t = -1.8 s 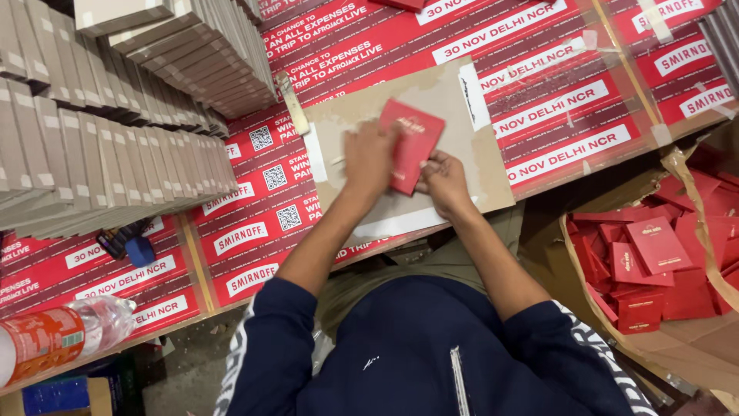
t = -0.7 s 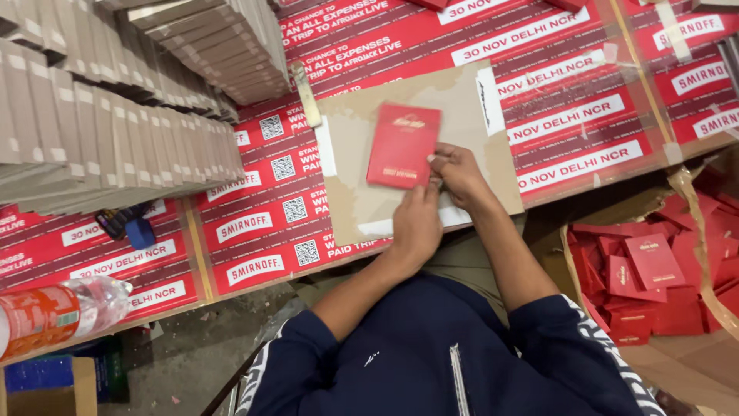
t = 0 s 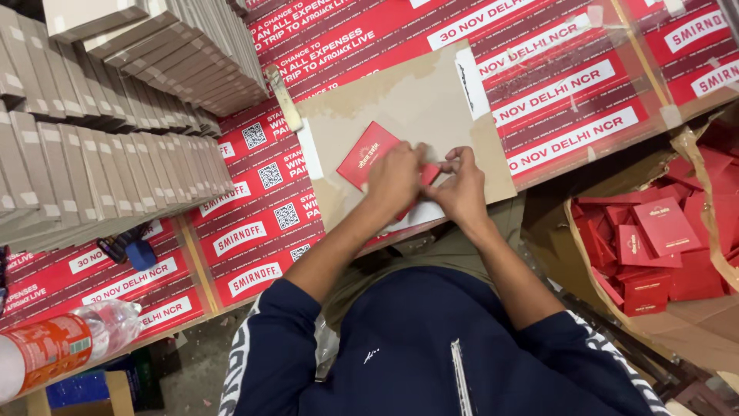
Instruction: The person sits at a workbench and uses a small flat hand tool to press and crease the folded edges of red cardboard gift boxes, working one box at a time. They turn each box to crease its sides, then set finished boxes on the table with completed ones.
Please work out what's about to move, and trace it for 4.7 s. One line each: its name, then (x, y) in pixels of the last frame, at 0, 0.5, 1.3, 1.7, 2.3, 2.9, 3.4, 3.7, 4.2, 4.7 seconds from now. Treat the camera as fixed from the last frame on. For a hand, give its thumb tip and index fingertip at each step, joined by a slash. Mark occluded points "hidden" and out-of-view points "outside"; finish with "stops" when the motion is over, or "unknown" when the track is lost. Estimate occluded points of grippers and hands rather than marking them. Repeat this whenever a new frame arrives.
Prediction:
red gift box with gold lettering: (383, 165) (383, 167) (408, 154) (409, 160) (403, 174) (410, 148) (408, 149) (409, 149) (402, 157) (385, 145)
small flat creasing tool: (420, 155) (391, 202) (350, 160) (371, 97) (327, 197) (353, 136) (366, 226) (403, 161) (390, 98) (366, 172)
left hand: (413, 160)/(416, 148) (422, 177)/(422, 165) (352, 167)/(351, 151) (405, 117)/(416, 110) (355, 223)/(367, 213) (348, 156)/(352, 133) (385, 231)/(395, 212) (398, 173)/(403, 155) (382, 104)/(382, 104) (368, 179)/(362, 176)
right hand: (418, 183)/(449, 157) (423, 187)/(448, 162) (432, 187)/(426, 175) (439, 212)/(437, 178) (433, 205)/(435, 178) (400, 191)/(415, 169) (401, 194)/(416, 169) (400, 206)/(414, 177) (393, 222)/(413, 181) (429, 181)/(430, 135)

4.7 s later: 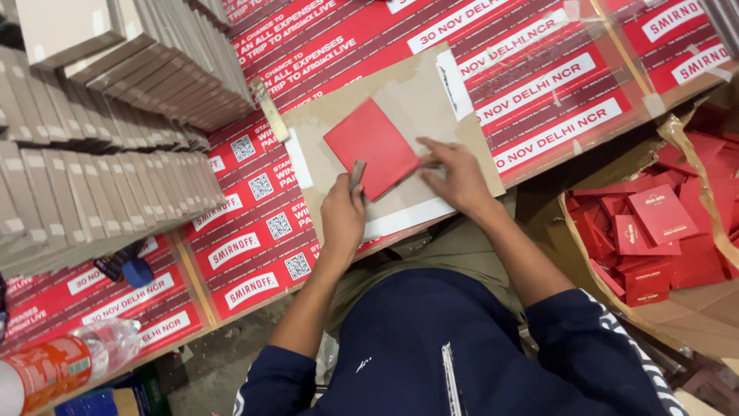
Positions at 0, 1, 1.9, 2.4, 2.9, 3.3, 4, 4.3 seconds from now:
red gift box with gold lettering: (372, 149) (371, 155) (372, 136) (405, 167) (398, 163) (400, 152) stops
small flat creasing tool: (356, 177) (390, 135) (352, 147) (359, 141) (338, 193) (367, 177) (369, 153) (356, 213)
left hand: (357, 183)/(351, 181) (379, 148)/(384, 134) (346, 155)/(346, 146) (353, 146)/(361, 135) (364, 207)/(371, 195) (360, 176)/(377, 168) (374, 164)/(384, 153) (352, 220)/(361, 207)
right hand: (419, 182)/(416, 137) (420, 180)/(420, 147) (398, 176)/(409, 163) (387, 211)/(394, 163) (391, 201)/(398, 126) (394, 190)/(403, 119) stops

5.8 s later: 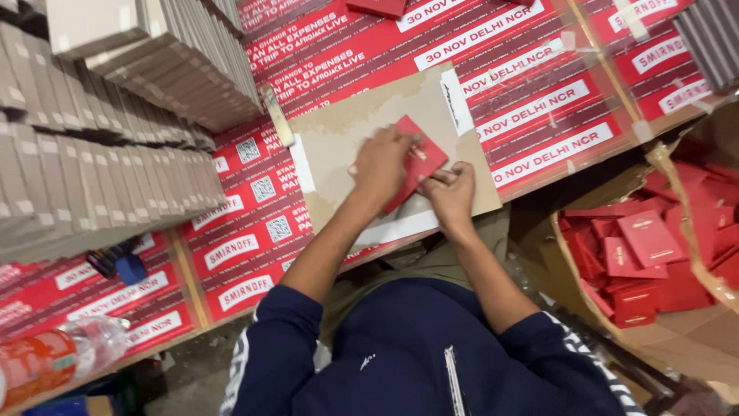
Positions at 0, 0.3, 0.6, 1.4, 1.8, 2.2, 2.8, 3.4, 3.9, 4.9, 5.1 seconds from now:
red gift box with gold lettering: (405, 161) (414, 166) (414, 166) (413, 152) (417, 152) (397, 171) (394, 188) (383, 194) (374, 186) (385, 123) (387, 168)
small flat creasing tool: (393, 154) (387, 114) (389, 119) (377, 220) (370, 158) (383, 226) (380, 205) (382, 151) (385, 229) (338, 178) (321, 166)
left hand: (406, 163)/(418, 142) (399, 125)/(413, 119) (405, 136)/(416, 129) (398, 209)/(404, 191) (374, 178)/(378, 157) (398, 230)/(407, 207) (376, 222)/(377, 201) (379, 159)/(386, 144) (405, 230)/(411, 210) (333, 164)/(341, 164) (324, 171)/(330, 157)
right hand: (428, 180)/(450, 164) (433, 161)/(461, 153) (434, 159)/(464, 151) (433, 158)/(458, 156) (434, 157)/(457, 157) (417, 162)/(432, 148) (416, 224)/(427, 216) (406, 216)/(418, 213) (414, 219)/(419, 208) (422, 158)/(425, 148) (417, 196)/(413, 169)

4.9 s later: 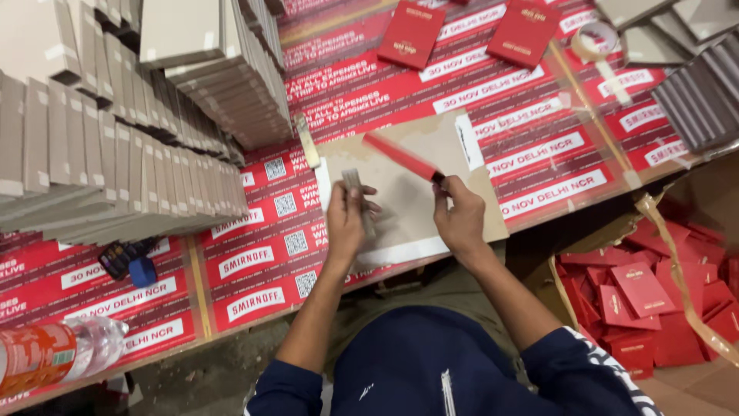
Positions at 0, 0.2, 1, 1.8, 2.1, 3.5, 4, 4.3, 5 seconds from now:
red gift box with gold lettering: (403, 157) (401, 198) (398, 204) (395, 187) (384, 200) (423, 164) (403, 184) (406, 185) (399, 190)
small flat creasing tool: (357, 202) (343, 189) (339, 228) (365, 232) (389, 157) (337, 198) (381, 136) (386, 143) (374, 165)
left hand: (354, 188)/(360, 190) (345, 194)/(352, 182) (364, 239)/(372, 231) (369, 245)/(378, 225) (389, 173)/(390, 159) (334, 205)/(333, 186) (374, 162)/(383, 129) (382, 176)/(390, 138) (366, 180)/(374, 152)
right hand: (435, 190)/(438, 182) (427, 226)/(425, 201) (426, 248)/(423, 208) (398, 248)/(406, 213) (389, 259)/(396, 222) (423, 202)/(430, 200) (422, 211)/(424, 212) stops

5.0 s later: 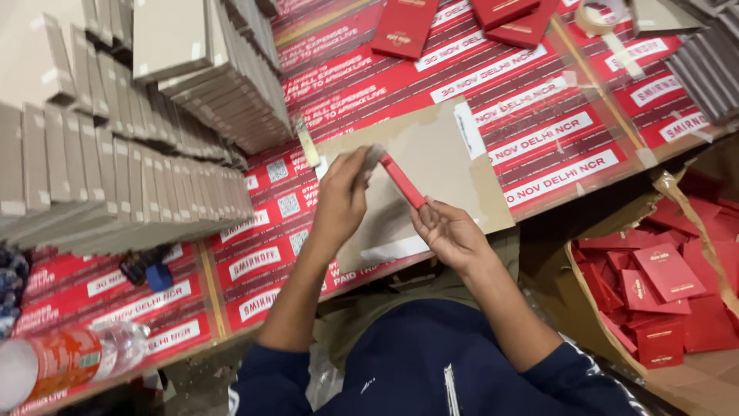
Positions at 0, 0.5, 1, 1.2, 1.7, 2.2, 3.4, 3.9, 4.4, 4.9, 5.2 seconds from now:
red gift box with gold lettering: (402, 184) (399, 192) (402, 192) (391, 189) (392, 190) (379, 192) (415, 268) (407, 256) (423, 235) (405, 231) (340, 115)
small flat creasing tool: (371, 161) (384, 150) (388, 147) (372, 145) (338, 179) hidden (355, 316) (365, 295) (393, 273) (373, 265) (308, 144)
left hand: (364, 176)/(370, 148) (381, 160)/(381, 139) (384, 158)/(382, 137) (362, 157)/(368, 133) (357, 182)/(362, 146) (420, 254)/(432, 228) (368, 289)/(372, 267) (365, 283)/(370, 257) (387, 271)/(392, 243) (368, 259)/(371, 232) (352, 144)/(339, 123)
right hand: (431, 203)/(428, 201) (424, 217)/(419, 210) (408, 223)/(413, 211) (401, 217)/(406, 218) (402, 219)/(403, 215) (401, 231)/(402, 225) (452, 281)/(447, 284) (439, 261)/(436, 254) (413, 267)/(408, 260) (449, 226)/(449, 214) (449, 210)/(455, 193)

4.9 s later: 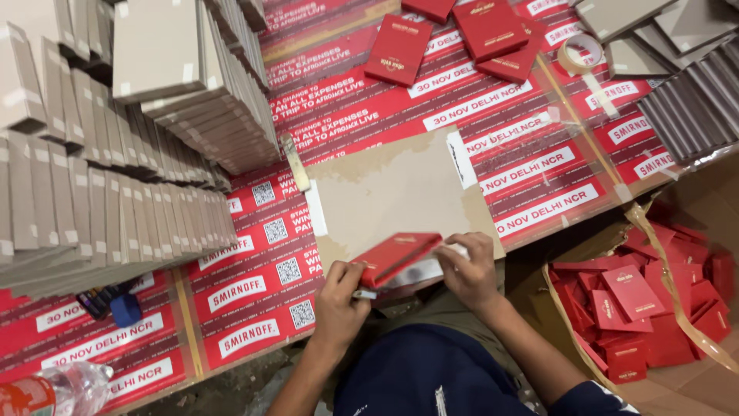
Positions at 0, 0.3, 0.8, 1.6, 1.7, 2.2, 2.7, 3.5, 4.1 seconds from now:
red gift box with gold lettering: (396, 259) (330, 138) outside stops
red gift box with gold lettering: (398, 50) (398, 50) (404, 48) (410, 183) (407, 216) (405, 256) (415, 228) (423, 195) (415, 177)
small flat creasing tool: (364, 295) (297, 166) (384, 56) (376, 201) (375, 203) (372, 212) (369, 223) (359, 221) (381, 207)
left hand: (358, 288)/(362, 260) (342, 168)/(330, 146) (403, 51)/(366, 32) (378, 215)/(401, 166) (372, 227)/(408, 202) (371, 242)/(414, 252) (372, 216)/(370, 174) (376, 171)/(382, 175) (395, 161)/(400, 164)
right hand: (439, 253)/(440, 243) (437, 235)/(444, 219) (433, 238)/(438, 226) (451, 224)/(474, 203) (440, 231)/(461, 202) (415, 284)/(421, 269) (438, 253)/(441, 246) (439, 221)/(440, 207) (430, 183)/(430, 171)

